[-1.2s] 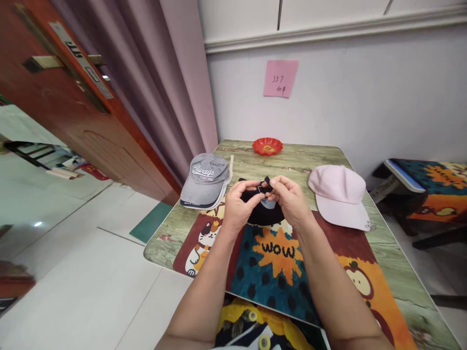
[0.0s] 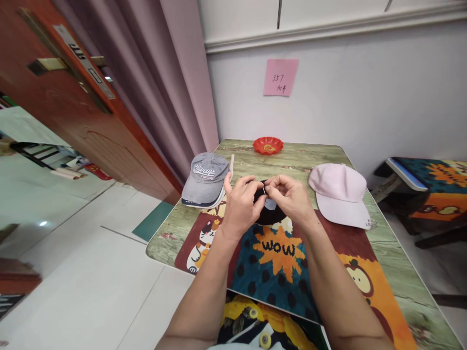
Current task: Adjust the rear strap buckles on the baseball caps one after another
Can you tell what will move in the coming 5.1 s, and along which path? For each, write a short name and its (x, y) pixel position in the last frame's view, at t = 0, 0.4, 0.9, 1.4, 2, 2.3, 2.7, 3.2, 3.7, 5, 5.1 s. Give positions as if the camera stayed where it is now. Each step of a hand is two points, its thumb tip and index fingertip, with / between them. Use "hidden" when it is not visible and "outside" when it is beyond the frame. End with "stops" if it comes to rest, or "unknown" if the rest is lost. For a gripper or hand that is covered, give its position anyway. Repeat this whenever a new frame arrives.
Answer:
left hand: (264, 193)/(265, 191) (267, 197)/(271, 194) (263, 194)/(262, 188) (267, 197)/(259, 190) (266, 198)/(258, 193) (258, 193)/(256, 194) (252, 192)/(253, 194) (254, 189)/(254, 193) (257, 182)/(257, 196) (258, 189)/(252, 192) (255, 187)/(249, 191)
right hand: (267, 188)/(271, 193) (270, 195)/(275, 199) (262, 197)/(264, 183) (268, 194)/(262, 191) (265, 197)/(260, 190) (261, 199)/(258, 192) (262, 197)/(258, 191) (263, 192)/(261, 189) (264, 191)/(260, 185) stops

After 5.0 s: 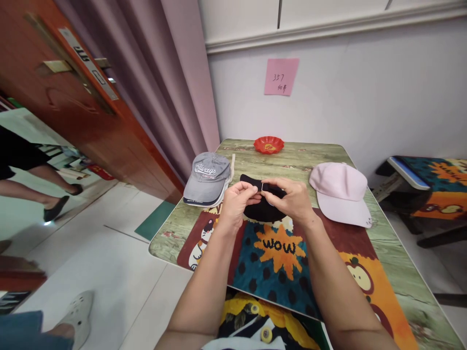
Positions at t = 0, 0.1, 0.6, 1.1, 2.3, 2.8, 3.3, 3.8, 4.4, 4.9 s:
left hand: (259, 187)/(253, 190) (255, 186)/(250, 190) (251, 187)/(246, 191) (256, 184)/(248, 187) (260, 187)/(253, 180) (267, 192)/(262, 194) (265, 192)/(262, 195) (259, 183)/(248, 182) (264, 186)/(259, 187) (263, 186)/(256, 189)
right hand: (266, 191)/(262, 183) (267, 190)/(264, 183) (267, 191)/(264, 185) (267, 191)/(261, 185) (267, 190)/(268, 194) (268, 190)/(267, 193) (264, 197)/(260, 191) (266, 191)/(262, 183) (264, 192)/(262, 186) (267, 194)/(262, 187)

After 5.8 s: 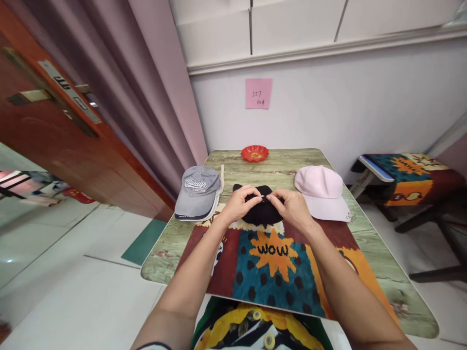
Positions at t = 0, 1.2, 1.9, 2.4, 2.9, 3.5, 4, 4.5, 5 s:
black baseball cap: (260, 207) (262, 223) (260, 216) (258, 218) (261, 223) (260, 214) (341, 147) (323, 186) (318, 184)
left hand: (262, 200)/(261, 203) (260, 222)/(258, 224) (230, 209)/(239, 196) (239, 211)/(239, 209) (219, 195)/(231, 192) (234, 198)/(243, 198) (246, 212)/(253, 219) (250, 218)/(252, 219) (251, 220)/(252, 221)
right hand: (269, 197)/(270, 205) (261, 219)/(263, 226) (303, 223)/(298, 205) (281, 218)/(275, 205) (302, 205)/(293, 201) (283, 238)/(277, 233) (345, 190)/(347, 185) (342, 208)/(348, 208) (318, 197)/(345, 189)

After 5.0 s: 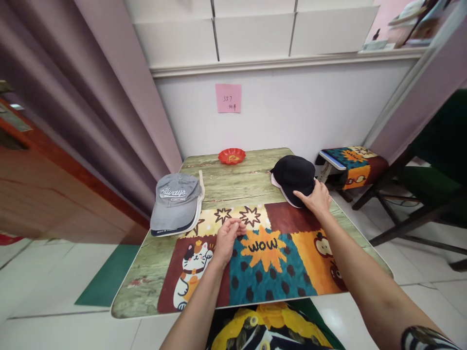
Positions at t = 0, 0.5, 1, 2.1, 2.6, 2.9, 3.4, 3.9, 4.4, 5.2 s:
gray "Always" baseball cap: (176, 201) (176, 201) (176, 201) (175, 201) (222, 187) (248, 197) (245, 203) (245, 200) (248, 205) (250, 207)
left hand: (239, 222)/(240, 222) (240, 223)/(241, 223) (203, 201)/(201, 199) (160, 179)/(165, 179) (198, 164)/(199, 170) (220, 179)/(220, 185) (219, 174)/(225, 182) (239, 192)/(232, 190) (234, 196)/(231, 197) (241, 196)/(239, 191)
right hand: (295, 190)/(315, 180) (291, 191)/(313, 183) (255, 201)/(263, 187) (251, 197)/(252, 195) (252, 181)/(235, 190) (259, 181)/(253, 179) (258, 185)/(253, 178) (257, 189)/(251, 188) (262, 172)/(257, 180) (238, 189)/(245, 195)

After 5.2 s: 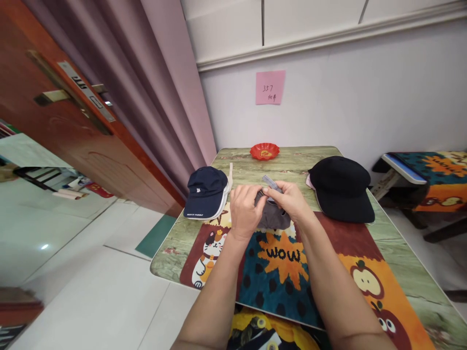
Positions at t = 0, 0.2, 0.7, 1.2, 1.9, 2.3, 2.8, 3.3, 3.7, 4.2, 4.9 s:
left hand: (265, 196)/(263, 191) (262, 196)/(263, 192) (264, 196)/(259, 190) (267, 195)/(259, 188) (267, 199)/(261, 191) (268, 198)/(261, 190) (269, 199)/(263, 191) (267, 203)/(264, 195) (269, 208)/(263, 200) (270, 206)/(265, 199) (262, 197)/(258, 197)
right hand: (262, 188)/(269, 196) (262, 188)/(266, 196) (269, 189)/(272, 199) (269, 193)/(273, 199) (264, 189)/(271, 200) (264, 190)/(272, 202) (265, 193)/(271, 203) (267, 192)/(271, 200) (269, 198)/(267, 192) (264, 198)/(263, 194) (259, 203)/(254, 193)

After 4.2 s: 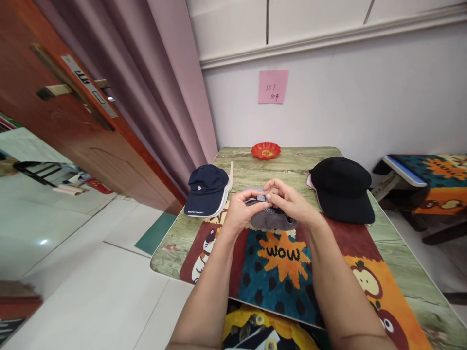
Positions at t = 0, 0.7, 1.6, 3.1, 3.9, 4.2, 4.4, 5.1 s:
left hand: (271, 205)/(267, 198) (263, 196)/(259, 196) (270, 201)/(266, 201) (277, 202)/(273, 198) (274, 204)/(273, 198) (275, 204)/(274, 199) (276, 205)/(275, 199) (266, 198)/(262, 195)
right hand: (266, 196)/(265, 193) (260, 202)/(256, 191) (268, 199)/(269, 197) (276, 189)/(279, 195) (272, 195)/(277, 201) (273, 197)/(277, 200) (271, 197)/(276, 199) (265, 203)/(261, 193)

